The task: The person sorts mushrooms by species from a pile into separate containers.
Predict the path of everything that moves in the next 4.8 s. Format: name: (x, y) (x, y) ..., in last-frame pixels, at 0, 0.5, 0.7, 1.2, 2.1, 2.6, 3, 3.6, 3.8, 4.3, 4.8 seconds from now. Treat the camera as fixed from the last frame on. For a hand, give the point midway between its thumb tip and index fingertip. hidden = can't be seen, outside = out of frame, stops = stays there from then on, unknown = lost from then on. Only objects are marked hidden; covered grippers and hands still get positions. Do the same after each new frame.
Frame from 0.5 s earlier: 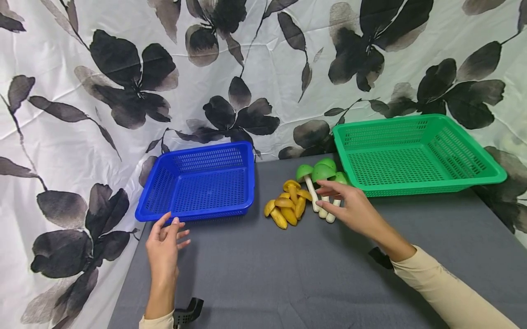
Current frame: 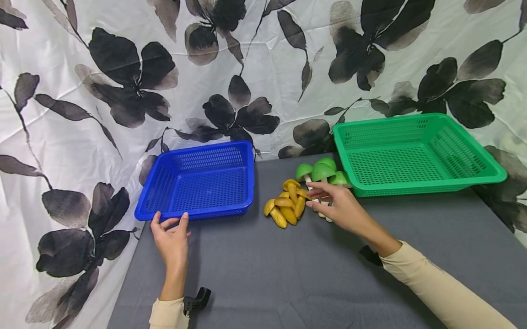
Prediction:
yellow toy mushroom: (287, 210) (287, 210) (287, 210) (286, 209) (286, 207) (285, 200) (282, 192) (272, 182) (268, 179) (255, 174) (246, 170)
right hand: (312, 195) (300, 197) (293, 198) (287, 204) (287, 202) (288, 191) (286, 183) (276, 173) (272, 170) (259, 163) (249, 159)

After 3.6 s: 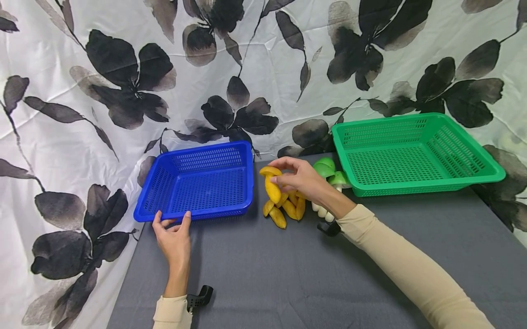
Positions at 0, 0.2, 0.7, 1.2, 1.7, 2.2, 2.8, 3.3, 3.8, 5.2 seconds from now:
yellow toy mushroom: (271, 183) (267, 180) (254, 174) (245, 170) (236, 168) (227, 163) (231, 173) stops
yellow toy mushroom: (274, 214) (274, 214) (274, 214) (274, 214) (274, 214) (274, 214) (274, 214) (274, 214) (274, 214) (272, 229)
right hand: (275, 173) (271, 171) (257, 163) (248, 160) (239, 158) (230, 154) (239, 150) (260, 161) (267, 185) (272, 217)

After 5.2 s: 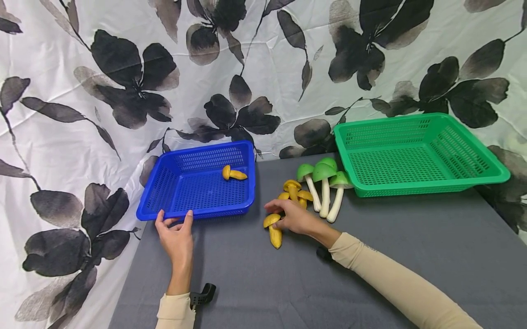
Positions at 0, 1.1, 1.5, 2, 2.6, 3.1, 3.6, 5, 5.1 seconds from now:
yellow toy mushroom: (274, 229) (274, 212) (271, 200) (264, 186) (257, 177) (249, 170) (240, 165) (230, 155) (238, 174)
right hand: (275, 217) (275, 204) (274, 192) (267, 177) (261, 168) (254, 162) (245, 158) (241, 148) (245, 147)

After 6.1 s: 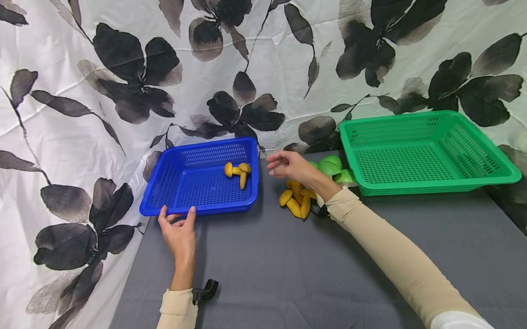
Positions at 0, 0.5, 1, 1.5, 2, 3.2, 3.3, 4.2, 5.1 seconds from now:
yellow toy mushroom: (306, 205) (306, 205) (306, 205) (306, 205) (307, 208) (304, 208) (303, 207) (301, 199) (293, 191)
right hand: (275, 167) (283, 178) (290, 182) (298, 189) (307, 199) (305, 200) (305, 199) (303, 189) (297, 181)

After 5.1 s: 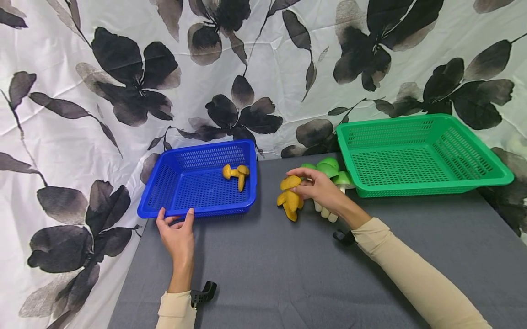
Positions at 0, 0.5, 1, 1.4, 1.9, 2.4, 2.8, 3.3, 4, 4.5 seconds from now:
yellow toy mushroom: (291, 192) (286, 186) (277, 180) (270, 177) (261, 174) (258, 171) (253, 170) (247, 164) (241, 158) (237, 157)
right hand: (295, 182) (290, 175) (280, 170) (274, 168) (266, 164) (263, 161) (258, 160) (251, 155) (245, 149) (247, 143)

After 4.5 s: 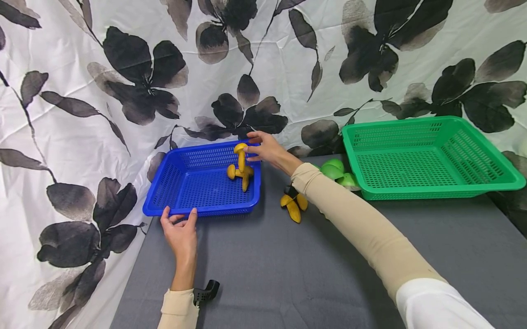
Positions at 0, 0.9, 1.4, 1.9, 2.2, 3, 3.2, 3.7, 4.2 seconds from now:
yellow toy mushroom: (291, 207) (291, 207) (291, 207) (291, 207) (291, 207) (292, 211) (292, 213) (291, 218) (291, 221)
right hand: (251, 142) (270, 156) (277, 167) (285, 182) (288, 187) (294, 200) (293, 204) (292, 212) (291, 214)

